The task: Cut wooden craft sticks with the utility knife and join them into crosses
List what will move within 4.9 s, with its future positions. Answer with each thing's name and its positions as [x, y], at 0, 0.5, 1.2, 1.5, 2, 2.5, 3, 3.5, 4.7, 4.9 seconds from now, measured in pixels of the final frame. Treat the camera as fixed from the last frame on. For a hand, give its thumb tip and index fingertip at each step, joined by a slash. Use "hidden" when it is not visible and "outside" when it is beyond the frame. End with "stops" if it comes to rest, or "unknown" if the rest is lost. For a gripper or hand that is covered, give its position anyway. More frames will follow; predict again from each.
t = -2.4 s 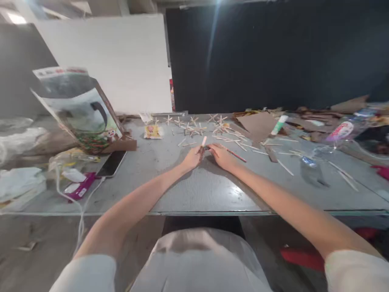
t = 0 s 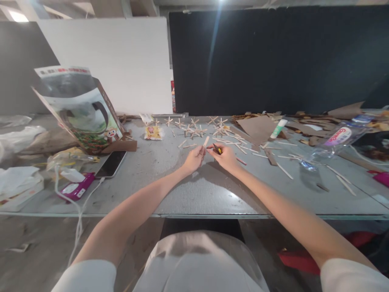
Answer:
wooden craft stick: [205, 144] [209, 145] stops
left hand: [206, 147]/[202, 155] [207, 152]/[203, 158] [205, 155]/[205, 158] [204, 157]/[207, 159] [206, 155]/[209, 158] [206, 157]/[207, 156] [204, 159]/[208, 157] [211, 151]/[209, 160] stops
right hand: [207, 150]/[207, 151] [208, 150]/[208, 154] [210, 152]/[210, 154] stops

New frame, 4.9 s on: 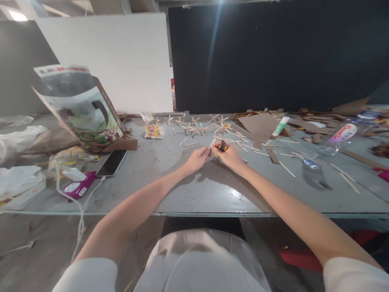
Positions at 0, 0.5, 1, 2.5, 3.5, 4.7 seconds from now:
yellow and black utility knife: [222, 147] [220, 148] [221, 148] [212, 147] [212, 149] [220, 145]
right hand: [210, 148]/[213, 153] [212, 151]/[212, 155] [215, 148]/[216, 152] [210, 149]/[206, 149] [210, 150]/[204, 149] [211, 144]/[214, 150]

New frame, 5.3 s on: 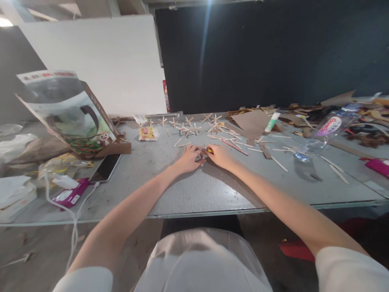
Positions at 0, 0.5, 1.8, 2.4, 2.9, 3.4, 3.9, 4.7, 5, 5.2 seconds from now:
wooden craft stick: [202, 154] [200, 155] [198, 158] [196, 151] [196, 155] [196, 155] [195, 159] stops
yellow and black utility knife: [209, 150] [206, 152] [206, 158] [207, 149] [205, 156] [204, 156] [202, 158] stops
left hand: [204, 162]/[203, 160] [203, 163]/[201, 151] [200, 165]/[200, 155] [199, 159]/[199, 144] [199, 163]/[197, 154] [200, 163]/[197, 154] [197, 165]/[197, 157] stops
right hand: [203, 151]/[204, 153] [203, 154]/[203, 151] [206, 160]/[207, 162] [208, 151]/[207, 154] [206, 157]/[202, 157] [205, 158]/[201, 158] [203, 160]/[201, 161] stops

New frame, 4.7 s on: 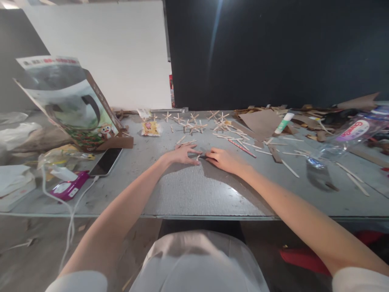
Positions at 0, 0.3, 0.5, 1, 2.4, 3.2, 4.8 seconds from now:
wooden craft stick: [198, 157] [198, 157] [198, 158] [198, 157] [198, 158] [198, 155] [196, 143]
left hand: [200, 164]/[201, 154] [200, 165]/[201, 154] [200, 165]/[201, 154] [199, 165]/[201, 154] [200, 165]/[201, 154] [197, 163]/[199, 153] [198, 150]/[198, 133]

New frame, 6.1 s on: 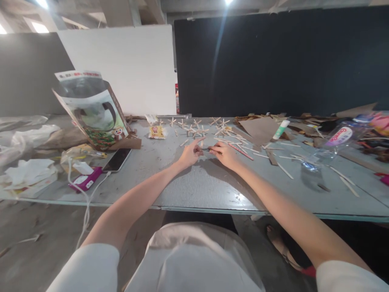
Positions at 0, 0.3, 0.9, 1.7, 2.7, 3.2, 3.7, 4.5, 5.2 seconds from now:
yellow and black utility knife: [210, 149] [211, 150] [210, 150] [211, 149] [211, 149] [231, 145] [211, 150] stops
right hand: [209, 151]/[205, 150] [209, 151]/[205, 150] [208, 152]/[205, 152] [209, 150]/[205, 151] [212, 147]/[208, 148] [237, 133]/[230, 134] [209, 151]/[204, 150] stops

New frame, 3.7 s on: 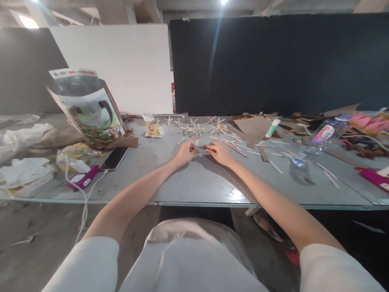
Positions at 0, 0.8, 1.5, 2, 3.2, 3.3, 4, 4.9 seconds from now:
left hand: [198, 152]/[199, 137] [198, 154]/[202, 139] [196, 155]/[201, 140] [195, 155]/[202, 141] [196, 152]/[197, 148] [197, 152]/[197, 148] [198, 151]/[201, 144] [197, 152]/[199, 136]

